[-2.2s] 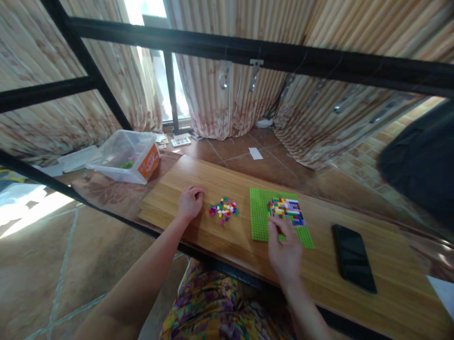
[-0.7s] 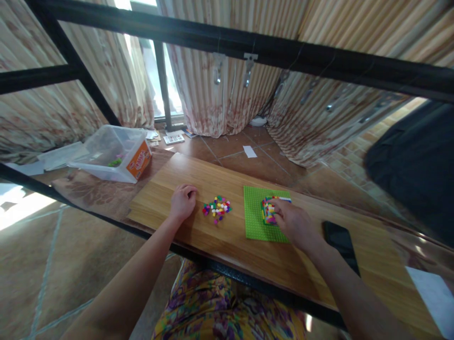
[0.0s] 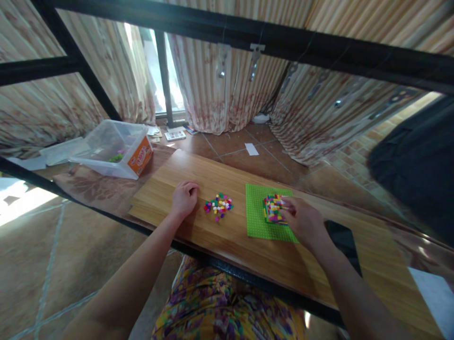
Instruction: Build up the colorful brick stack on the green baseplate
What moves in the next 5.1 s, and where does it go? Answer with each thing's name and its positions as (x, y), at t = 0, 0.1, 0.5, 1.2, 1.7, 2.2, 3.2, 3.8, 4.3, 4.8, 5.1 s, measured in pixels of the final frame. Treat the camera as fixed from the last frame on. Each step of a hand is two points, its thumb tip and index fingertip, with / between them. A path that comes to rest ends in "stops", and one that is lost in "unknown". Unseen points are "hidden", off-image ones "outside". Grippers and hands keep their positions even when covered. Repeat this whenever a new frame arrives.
small purple brick: hidden hidden (222, 215) (222, 215) (220, 217) (237, 221) (276, 216) (279, 215) (280, 211) stops
right hand: (281, 209)/(280, 200) (281, 207)/(282, 201) (278, 204)/(281, 203) (269, 211)/(266, 209) (221, 218)/(217, 218) (239, 223)/(235, 223) (277, 215)/(271, 215) (279, 215)/(278, 215) (281, 210)/(281, 214) (281, 211)/(281, 212) (278, 208)/(280, 211)

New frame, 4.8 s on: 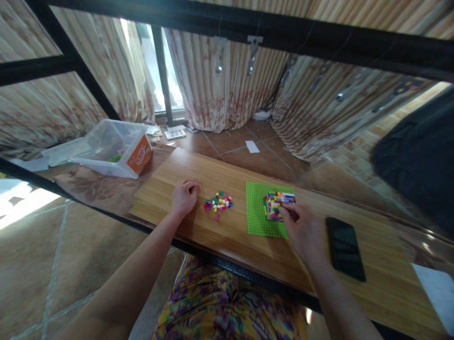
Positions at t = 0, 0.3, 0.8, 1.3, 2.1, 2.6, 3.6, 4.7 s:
small pink brick: (217, 217) (217, 217) (217, 217) (216, 218) (268, 214) (272, 209) (275, 206) (287, 202)
right hand: (281, 208)/(282, 209) (278, 205)/(281, 209) (279, 206)/(281, 207) (217, 220)/(217, 219) (271, 219)/(265, 216) (275, 211)/(270, 208) (279, 206)/(278, 205) (290, 202)/(288, 202)

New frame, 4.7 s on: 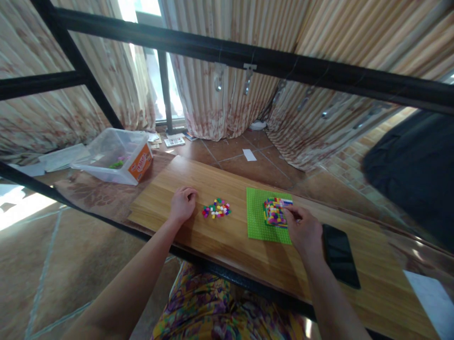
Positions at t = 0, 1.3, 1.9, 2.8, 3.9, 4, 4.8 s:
small building brick: hidden hidden hidden (231, 209) (263, 223) (264, 223) hidden
left hand: (194, 194)/(198, 195) (226, 205)/(227, 208) (227, 213)/(230, 213) (229, 208)/(232, 211) (264, 224)/(261, 224) (264, 224)/(261, 223) (260, 218)/(253, 220)
right hand: (286, 209)/(284, 209) (296, 253)/(292, 245) (296, 253)/(290, 247) stops

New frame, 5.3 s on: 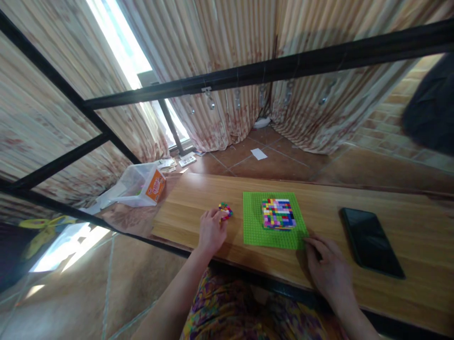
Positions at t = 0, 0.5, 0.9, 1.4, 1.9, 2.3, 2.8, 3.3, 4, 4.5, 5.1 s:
small red brick: hidden (228, 216) (243, 219) (269, 220) (271, 220) (271, 220) hidden hidden hidden hidden hidden
small magenta brick: hidden hidden hidden hidden hidden hidden hidden (215, 221) (228, 221) (267, 216) (269, 217)
left hand: (224, 221)/(228, 217) (227, 220)/(230, 220) (241, 221)/(245, 222) (267, 222)/(271, 221) (270, 222)/(269, 219) (272, 221)/(266, 215) (256, 225)/(253, 219) (213, 227)/(216, 224) (228, 223)/(231, 224) (266, 220)/(269, 219) (268, 219)/(269, 217)

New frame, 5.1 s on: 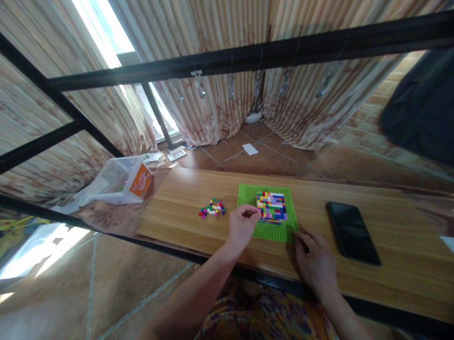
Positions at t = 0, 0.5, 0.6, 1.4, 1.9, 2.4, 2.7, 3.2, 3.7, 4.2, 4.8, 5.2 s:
pile of loose colorful bricks: (213, 209) (213, 209) (213, 209) (218, 210) (213, 214) (207, 217) (210, 220) (206, 219) stops
small green brick: hidden hidden hidden hidden hidden hidden (216, 217) (213, 217) (225, 222) (254, 196) (252, 199) (252, 201)
small violet brick: hidden hidden hidden hidden hidden hidden hidden (210, 218) (222, 222) (227, 228) stops
left hand: (260, 215)/(260, 213) (261, 213)/(261, 212) (261, 213)/(260, 213) (229, 212)/(227, 205) (221, 215)/(221, 215) (206, 214)/(210, 203) (216, 228)/(216, 205) (212, 221)/(214, 217) (225, 223)/(226, 226) (228, 229)/(228, 232) stops
right hand: (296, 239)/(292, 236) (296, 239)/(292, 236) (296, 239)/(292, 235) (297, 240)/(294, 236) (291, 245)/(286, 242) (230, 232)/(224, 226) (218, 219)/(213, 218) (216, 218)/(213, 221) (227, 222)/(224, 224) (257, 195)/(254, 198) (254, 198)/(252, 202) (253, 199)/(251, 204)

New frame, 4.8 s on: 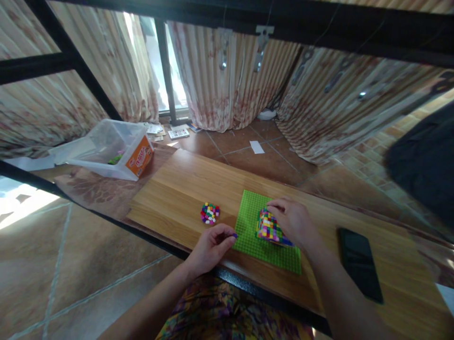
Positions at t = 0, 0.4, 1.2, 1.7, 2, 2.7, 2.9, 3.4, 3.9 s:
small violet brick: (236, 235) (235, 235) (247, 242) (279, 216) (275, 210) (272, 209) (272, 208) (271, 210) hidden
left hand: (237, 240)/(236, 240) (237, 240)/(236, 239) (249, 245)/(250, 246) (254, 232)/(253, 223) (271, 225)/(268, 208) (274, 227)/(271, 210) (276, 227)/(271, 210) (274, 226)/(271, 214) (203, 229)/(207, 210)
right hand: (270, 206)/(265, 209) (268, 207)/(263, 211) (250, 245)/(245, 240) (279, 219)/(274, 218) (276, 209)/(271, 211) (275, 209)/(270, 211) (274, 209)/(269, 212) (275, 211)/(271, 209) (242, 230)/(236, 229)

